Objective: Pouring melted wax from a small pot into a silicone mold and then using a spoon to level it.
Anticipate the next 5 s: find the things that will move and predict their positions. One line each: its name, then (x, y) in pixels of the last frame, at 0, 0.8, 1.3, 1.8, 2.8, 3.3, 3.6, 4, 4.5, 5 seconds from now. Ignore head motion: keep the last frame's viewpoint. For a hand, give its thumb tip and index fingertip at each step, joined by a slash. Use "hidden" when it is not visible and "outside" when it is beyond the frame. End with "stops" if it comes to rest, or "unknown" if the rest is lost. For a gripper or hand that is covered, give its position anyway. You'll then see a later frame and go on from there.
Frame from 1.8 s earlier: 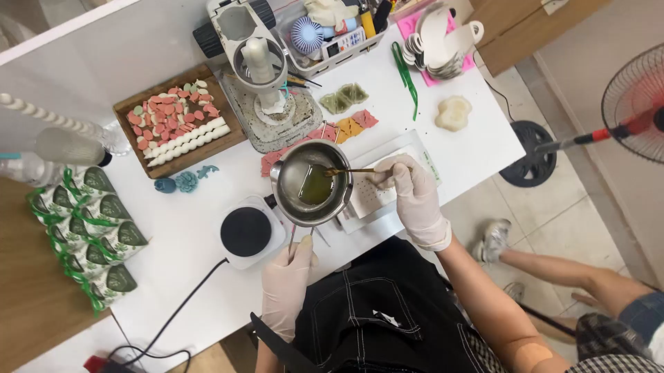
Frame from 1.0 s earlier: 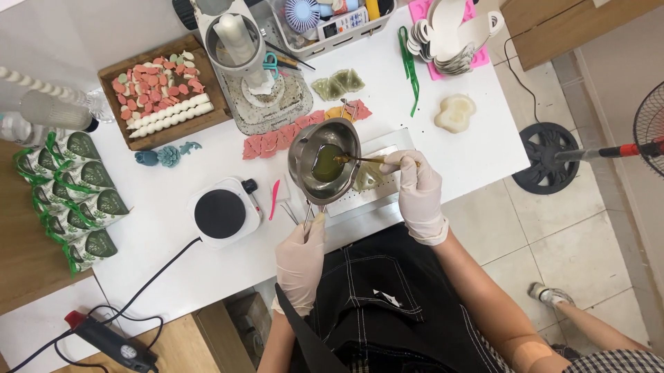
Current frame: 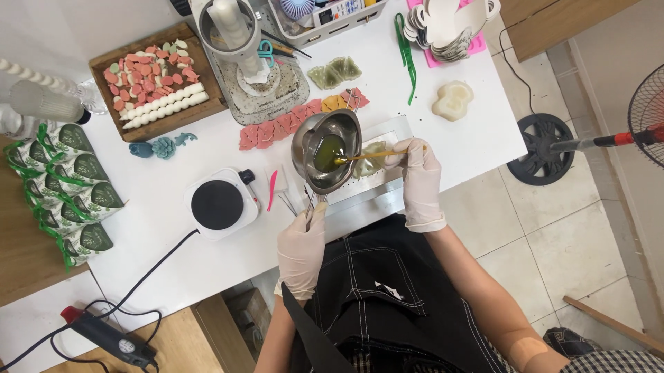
long gold spoon: (378, 154) (392, 160) (383, 168) (384, 161) (380, 168) (395, 177) (388, 184) (401, 180) (374, 166) (373, 164)
right hand: (417, 141)/(398, 149) (429, 148)/(412, 154) (408, 169)/(399, 172) (433, 156)/(413, 158) (424, 167)/(405, 169) (430, 178)/(413, 179) (415, 191)/(405, 191) (439, 184)/(420, 183) (407, 168)/(390, 169) (414, 165)/(396, 166)

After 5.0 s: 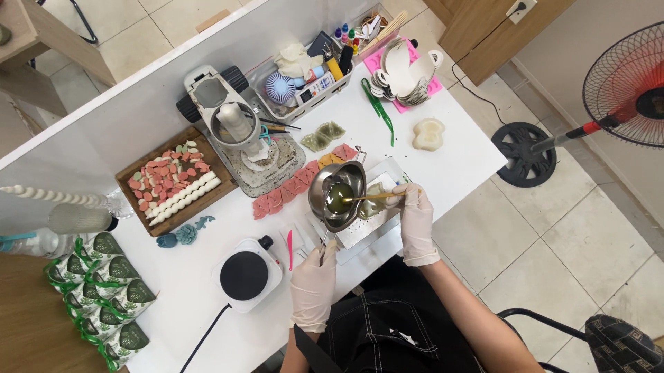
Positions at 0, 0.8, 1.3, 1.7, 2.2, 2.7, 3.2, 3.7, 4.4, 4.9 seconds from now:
small steel melting pot: (337, 195) (330, 193) (331, 197) (325, 202) (315, 189) (318, 191) (318, 188) (329, 191) (350, 193) (351, 191)
long gold spoon: (376, 196) (394, 205) (400, 203) (368, 183) (356, 184) (357, 191) (352, 195) (373, 187) (391, 189) (384, 188)
left hand: (333, 247)/(331, 255) (326, 243)/(323, 252) (329, 248)/(327, 256) (327, 256)/(329, 262) (305, 239)/(306, 252) (305, 241)/(304, 256) (305, 238)/(305, 252) (324, 243)/(323, 257) (356, 248)/(354, 256) (356, 246)/(352, 260)
right hand: (412, 187)/(396, 192) (422, 198)/(409, 204) (428, 195)/(416, 201) (394, 164)/(382, 175) (384, 171)/(369, 178) (377, 184)/(363, 189) (380, 187)/(366, 190) (412, 182)/(395, 184) (419, 178)/(403, 186) (421, 176)/(404, 182)

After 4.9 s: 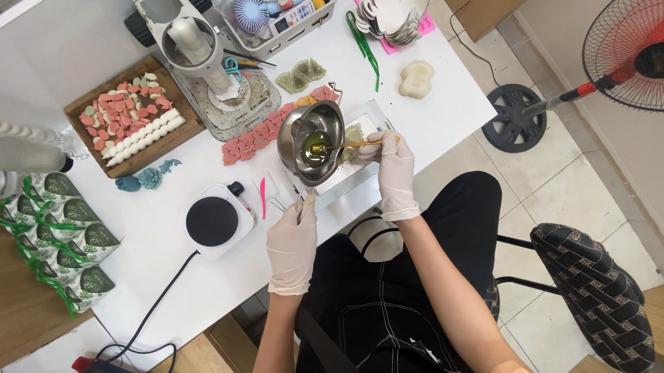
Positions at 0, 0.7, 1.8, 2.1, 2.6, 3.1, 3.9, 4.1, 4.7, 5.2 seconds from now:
small steel melting pot: (311, 143) (296, 140) (290, 137) (295, 136) (298, 137) (294, 136) (291, 134) (296, 139) (308, 139) (294, 138)
long gold spoon: (351, 144) (369, 147) (368, 139) (343, 137) (347, 142) (370, 143) (365, 152) (364, 139) (350, 147) (369, 148)
left hand: (312, 202)/(308, 216) (298, 198)/(297, 216) (294, 195)/(293, 208) (299, 197)/(297, 207) (302, 196)/(300, 205) (298, 193)/(298, 204) (294, 193)/(294, 206) (300, 198)/(298, 211) (307, 200)/(305, 201) (296, 197)/(296, 207)
right hand: (390, 133)/(372, 139) (405, 136)/(388, 143) (404, 130)/(388, 134) (371, 127)/(357, 133) (381, 129)/(365, 136) (406, 132)/(390, 138) (383, 152)/(376, 154) (401, 131)/(384, 136) (386, 137)/(369, 142) (404, 140)/(388, 144)

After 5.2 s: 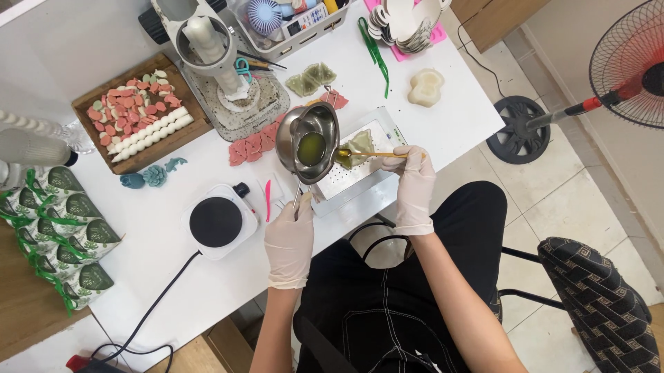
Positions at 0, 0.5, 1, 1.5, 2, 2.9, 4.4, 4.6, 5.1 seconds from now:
long gold spoon: (380, 154) (374, 163) (377, 153) (356, 153) (375, 157) (377, 157) (383, 160) (376, 166) (379, 145)
right hand: (416, 149)/(399, 152) (396, 166)/(387, 167) (409, 153)/(394, 153) (392, 146)/(374, 150) (411, 150)/(393, 155) (403, 158)/(390, 156) (410, 157)/(397, 158) (392, 173)/(387, 171) (412, 144)/(396, 145)

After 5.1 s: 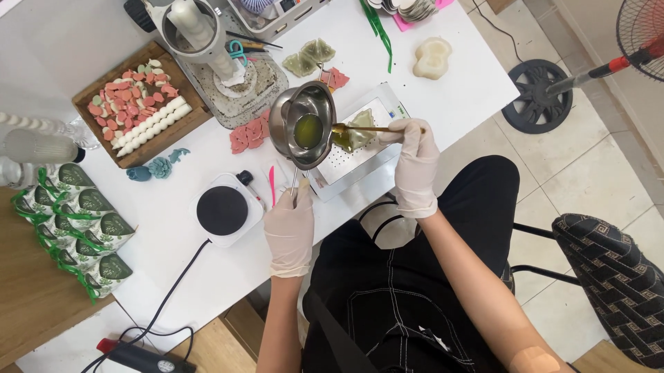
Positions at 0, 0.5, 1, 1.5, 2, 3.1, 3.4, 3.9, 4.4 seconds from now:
small steel melting pot: (303, 124) (317, 125) (306, 124) (302, 124) (303, 125) (337, 126) (326, 122) stops
long gold spoon: (377, 128) (357, 131) (377, 132) (380, 137) (386, 135) (384, 135) (395, 135) (392, 143) (392, 129)
left hand: (304, 186)/(303, 203) (318, 188)/(315, 200) (309, 186)/(306, 202) (305, 185)/(302, 202) (306, 186)/(303, 200) (333, 187)/(326, 200) (324, 183)/(318, 193) stops
right hand: (411, 125)/(395, 128) (393, 119)/(375, 127) (413, 122)/(395, 128) (401, 137)/(392, 138) (417, 130)/(402, 133) (424, 126)/(405, 131) (436, 127)/(415, 132) (413, 144)/(403, 146) (428, 125)/(411, 128)

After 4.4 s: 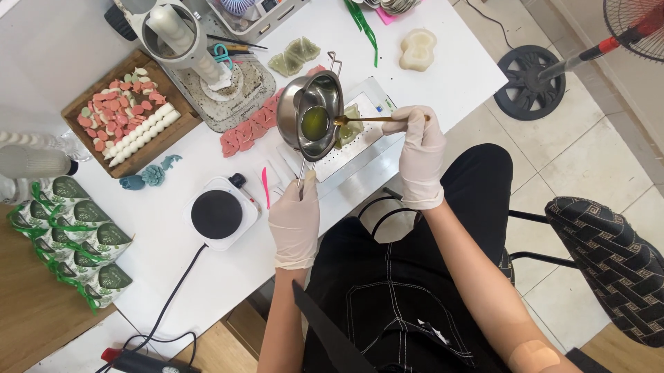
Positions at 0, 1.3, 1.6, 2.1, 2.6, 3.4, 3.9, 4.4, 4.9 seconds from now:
long gold spoon: (380, 119) (387, 124) (380, 132) (377, 115) (363, 119) (386, 124) (385, 122) (367, 112) (369, 118)
right hand: (416, 112)/(399, 116) (423, 116)/(405, 121) (398, 132)/(392, 135) (408, 110)/(393, 113) (401, 106)/(383, 114) (415, 118)/(402, 123) (415, 113)/(400, 118) (398, 104)/(380, 110) (408, 106)/(389, 113)

